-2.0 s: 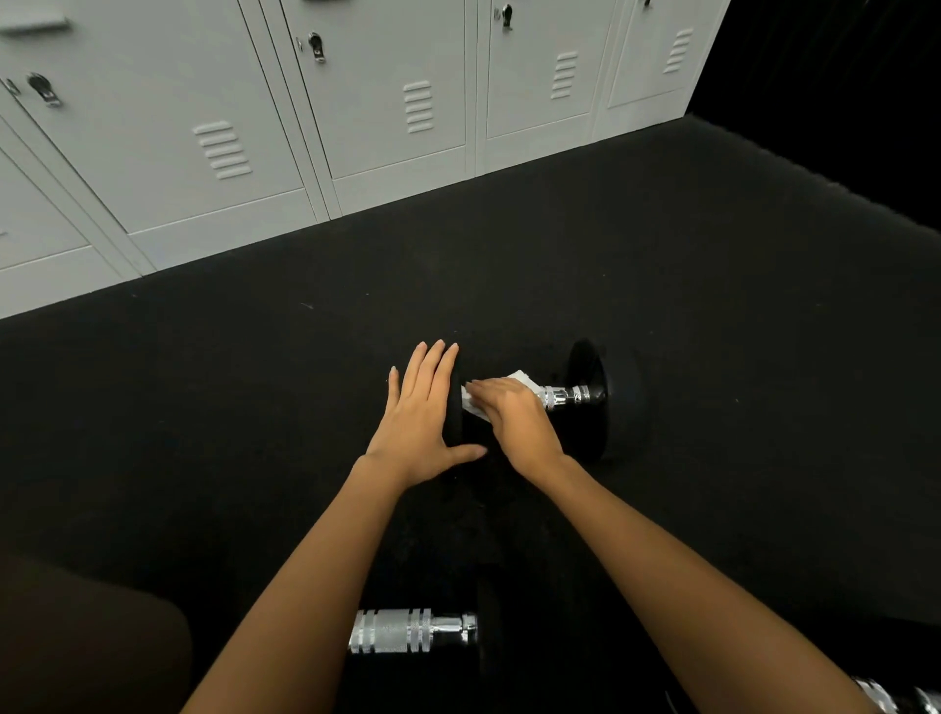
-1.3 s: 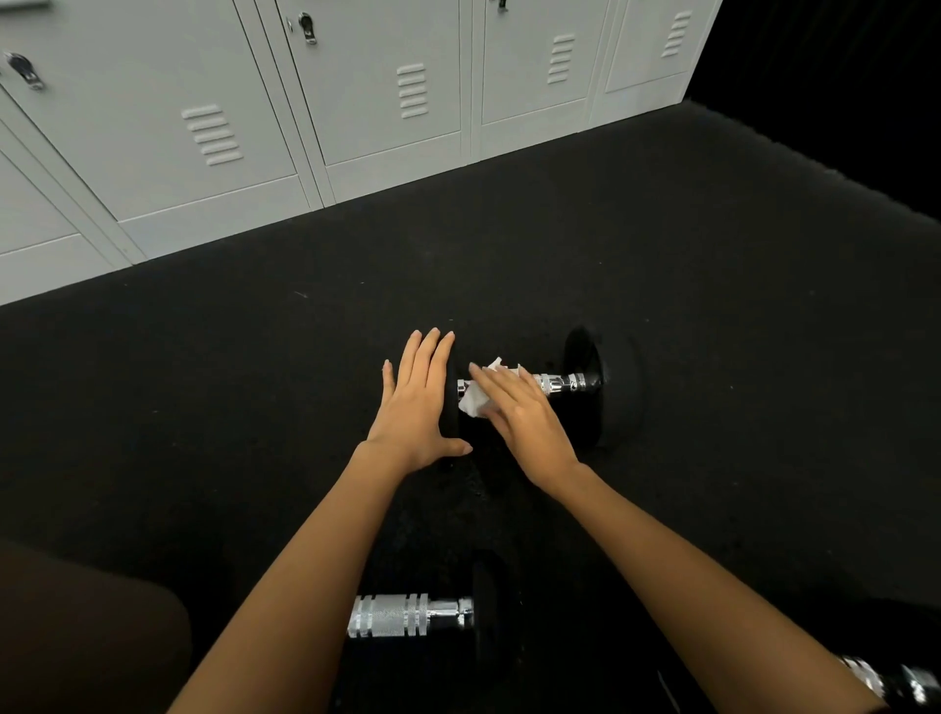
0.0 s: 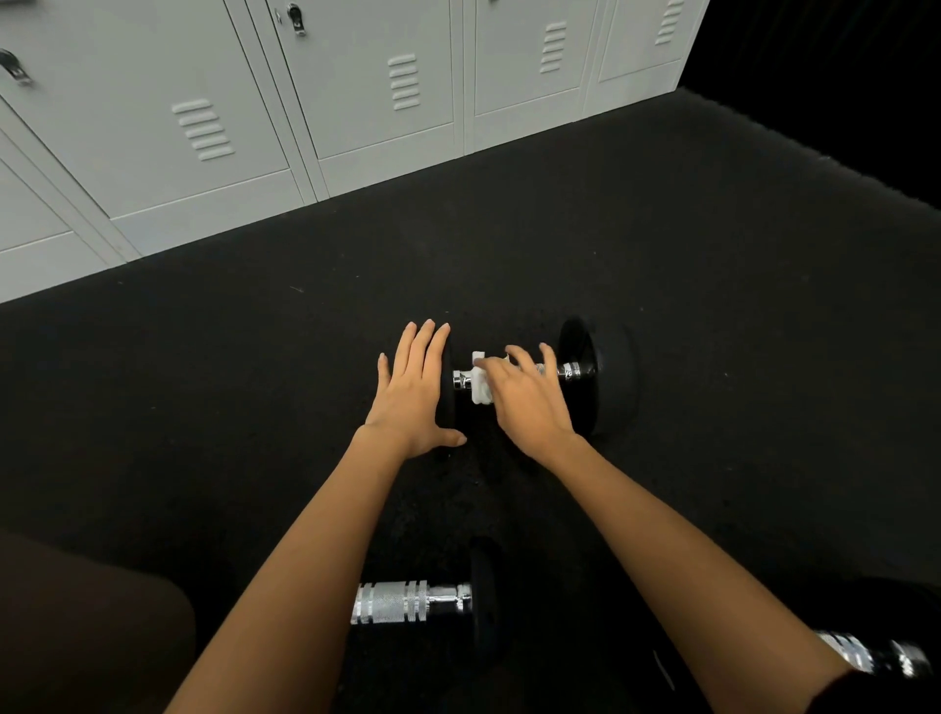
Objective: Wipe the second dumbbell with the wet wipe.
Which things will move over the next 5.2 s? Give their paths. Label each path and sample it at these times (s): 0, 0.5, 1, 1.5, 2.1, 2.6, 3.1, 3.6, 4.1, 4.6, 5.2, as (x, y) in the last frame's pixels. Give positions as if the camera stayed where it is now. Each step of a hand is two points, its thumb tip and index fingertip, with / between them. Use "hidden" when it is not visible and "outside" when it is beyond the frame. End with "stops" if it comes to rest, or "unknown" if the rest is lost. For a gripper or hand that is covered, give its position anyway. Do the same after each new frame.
white wet wipe: (484, 378) (465, 385) (484, 381) (475, 389) (502, 360) (477, 369) (472, 386) (465, 383) (477, 380) (503, 382) (487, 369)
right hand: (496, 394)/(480, 357) (464, 377)/(463, 367) (518, 397)/(478, 351) (507, 409)/(475, 355) (517, 367)/(508, 348) (483, 360)/(486, 378) (502, 413)/(464, 365) (488, 402)/(457, 347) (503, 402)/(467, 344) (518, 398)/(500, 366) (496, 366)/(485, 356)

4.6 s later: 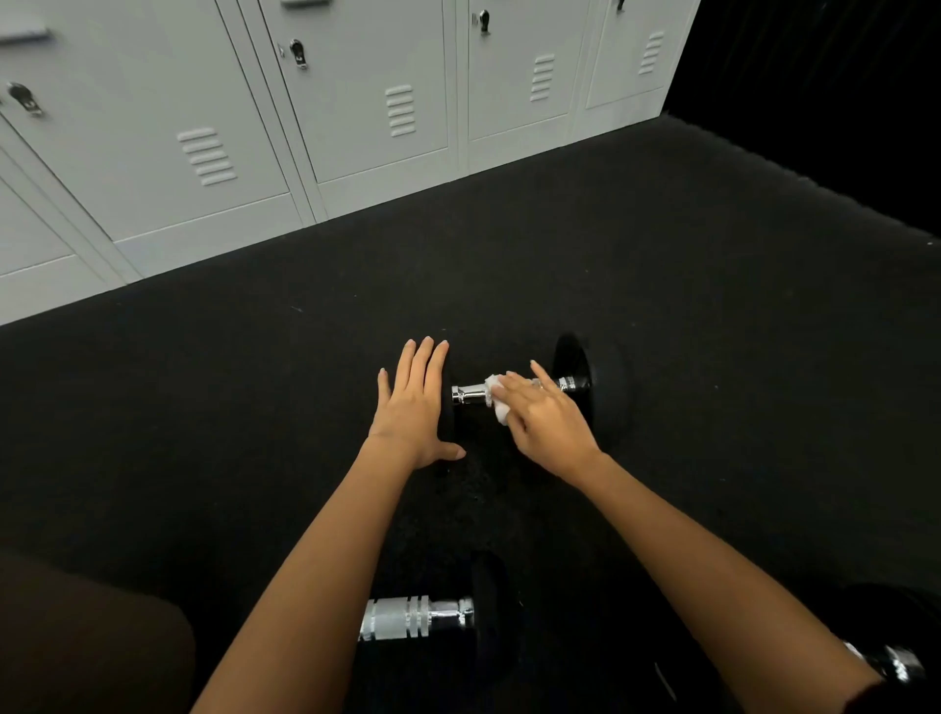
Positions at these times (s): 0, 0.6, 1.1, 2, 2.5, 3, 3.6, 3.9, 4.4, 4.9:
white wet wipe: (500, 397) (484, 385) (484, 424) (468, 400) (475, 410) (475, 400) (482, 419) (502, 387) (520, 348) (546, 380)
left hand: (464, 449)/(439, 337) (464, 448)/(439, 337) (465, 446)/(438, 337) (464, 447)/(438, 337) (463, 448)/(437, 338) (463, 449)/(438, 337) (465, 446)/(438, 337) (487, 445)/(436, 329) (510, 349)/(518, 328) (529, 378)/(535, 342)
right hand: (514, 413)/(496, 382) (493, 382)/(482, 372) (516, 449)/(471, 412) (476, 411)/(464, 367) (498, 430)/(460, 387) (488, 402)/(472, 368) (500, 433)/(461, 397) (513, 376)/(505, 354) (529, 347)/(526, 332) (588, 352)/(590, 322)

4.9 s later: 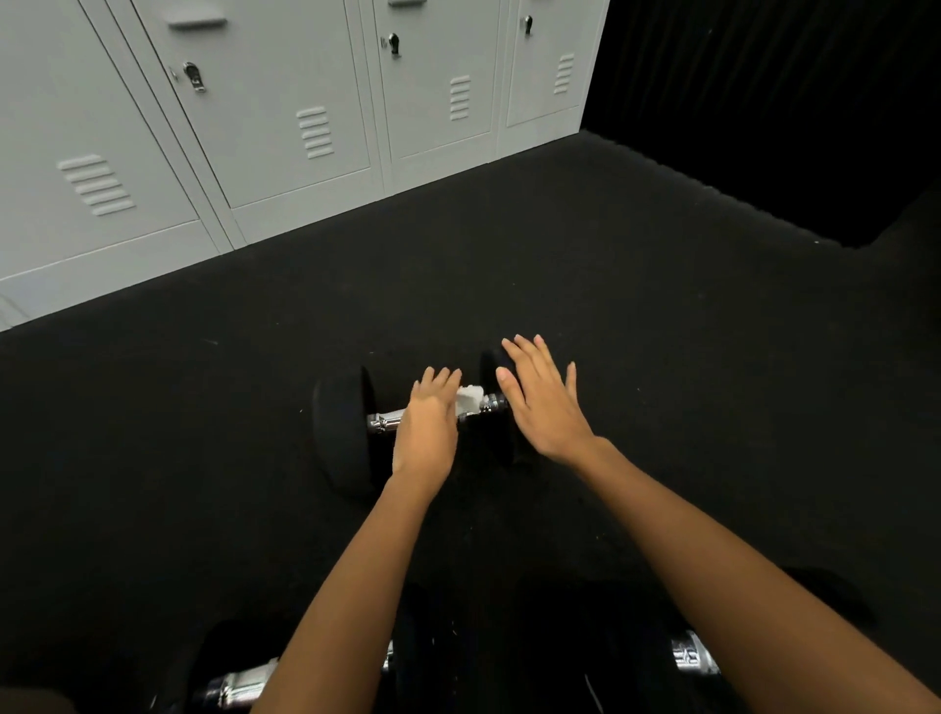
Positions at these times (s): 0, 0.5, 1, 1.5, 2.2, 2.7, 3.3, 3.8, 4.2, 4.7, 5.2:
white wet wipe: (466, 399) (468, 411) (482, 410) (470, 412) (484, 405) (464, 404) (465, 423) (488, 415) (438, 411) (413, 415) (449, 423)
left hand: (449, 399)/(453, 362) (453, 428)/(457, 371) (456, 422)/(488, 371) (442, 423)/(459, 370) (475, 409)/(480, 383) (443, 423)/(450, 379) (442, 445)/(488, 408) (470, 430)/(487, 382) (411, 422)/(418, 391) (399, 438)/(391, 398) (426, 439)/(432, 385)

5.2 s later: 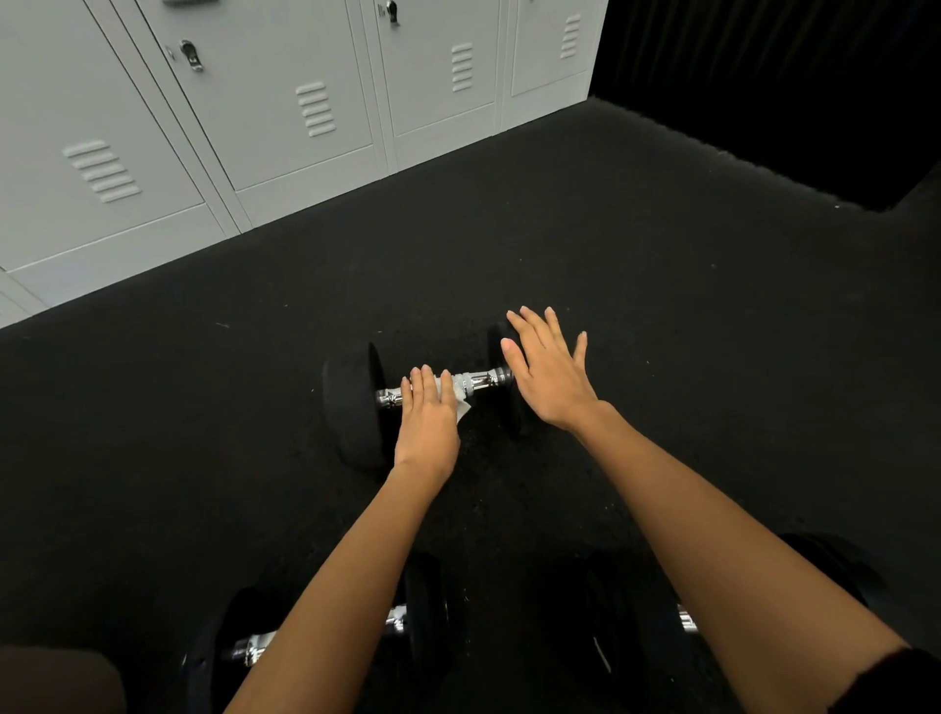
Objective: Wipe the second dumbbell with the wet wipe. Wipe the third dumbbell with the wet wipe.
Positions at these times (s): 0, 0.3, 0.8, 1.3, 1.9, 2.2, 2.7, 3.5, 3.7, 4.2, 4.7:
white wet wipe: (457, 397) (460, 392) (475, 363) (600, 377) (699, 498) (691, 562) (678, 619) (691, 629) (674, 626) (705, 624) (669, 610)
left hand: (435, 414)/(440, 361) (443, 406)/(443, 360) (465, 352)/(474, 364) (596, 383)/(579, 323) (723, 516)/(677, 430) (720, 602)/(694, 506) (670, 712)/(639, 530) (660, 704)/(634, 538) outside/(631, 538) (688, 707)/(634, 537) (688, 712)/(638, 540)
right hand: (510, 338)/(514, 309) (508, 340)/(514, 310) (508, 350)/(504, 326) (634, 326)/(575, 367) (696, 479)/(688, 451) (703, 558)/(683, 520) (675, 610)/(655, 575) (702, 632)/(678, 573) (683, 634)/(663, 571) (731, 653)/(704, 585) (676, 613)/(672, 613)

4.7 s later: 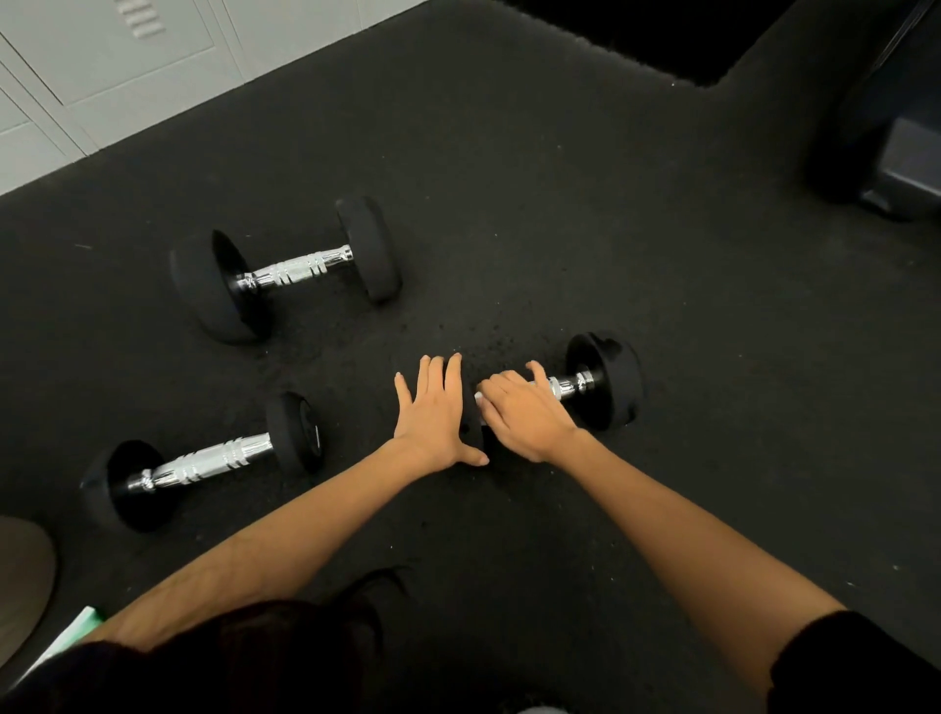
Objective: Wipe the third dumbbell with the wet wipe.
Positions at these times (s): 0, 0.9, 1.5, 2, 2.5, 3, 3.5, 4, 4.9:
white wet wipe: (482, 399) (494, 404) (492, 406) (490, 407) (499, 407) (507, 400) (498, 405) stops
right hand: (483, 397)/(488, 404) (499, 397)/(485, 391) (497, 388)/(497, 385) (514, 434)/(482, 392) (517, 425)/(493, 392) (520, 414)/(506, 386) (476, 380)/(489, 405) (529, 430)/(485, 403) (504, 414)/(493, 386)

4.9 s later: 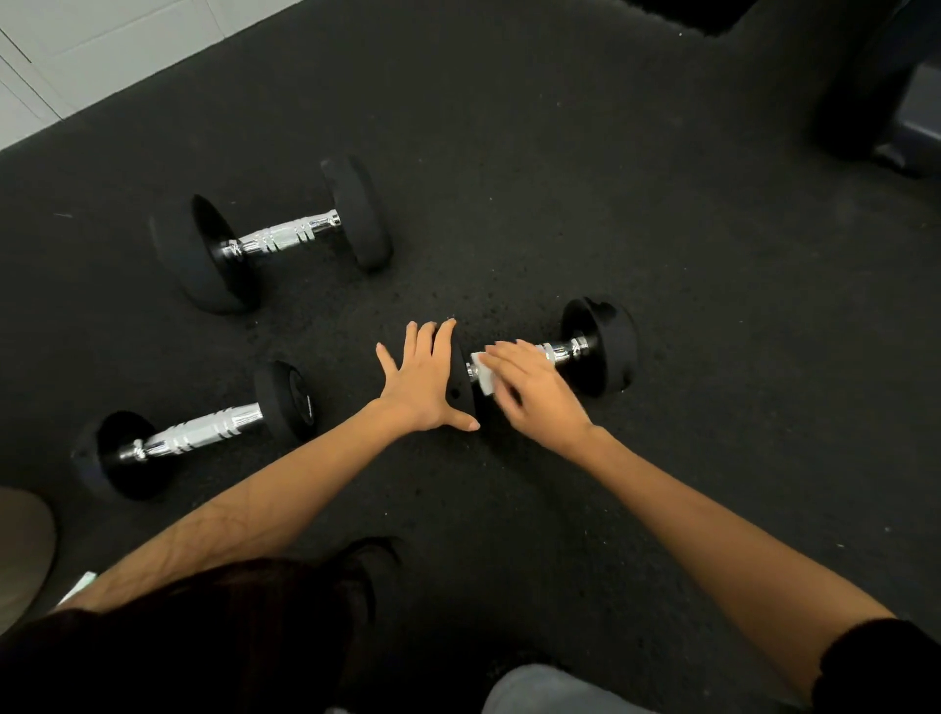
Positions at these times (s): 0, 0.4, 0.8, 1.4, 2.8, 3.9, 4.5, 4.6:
white wet wipe: (485, 372) (490, 352) (507, 368) (503, 340) (496, 372) (482, 385) (479, 377) (475, 374)
right hand: (497, 381)/(486, 353) (514, 362)/(488, 343) (539, 400)/(501, 358) (521, 350)/(507, 334) (515, 392)/(491, 379) (501, 394)/(485, 387) (486, 391)/(477, 368) (484, 378)/(474, 361)

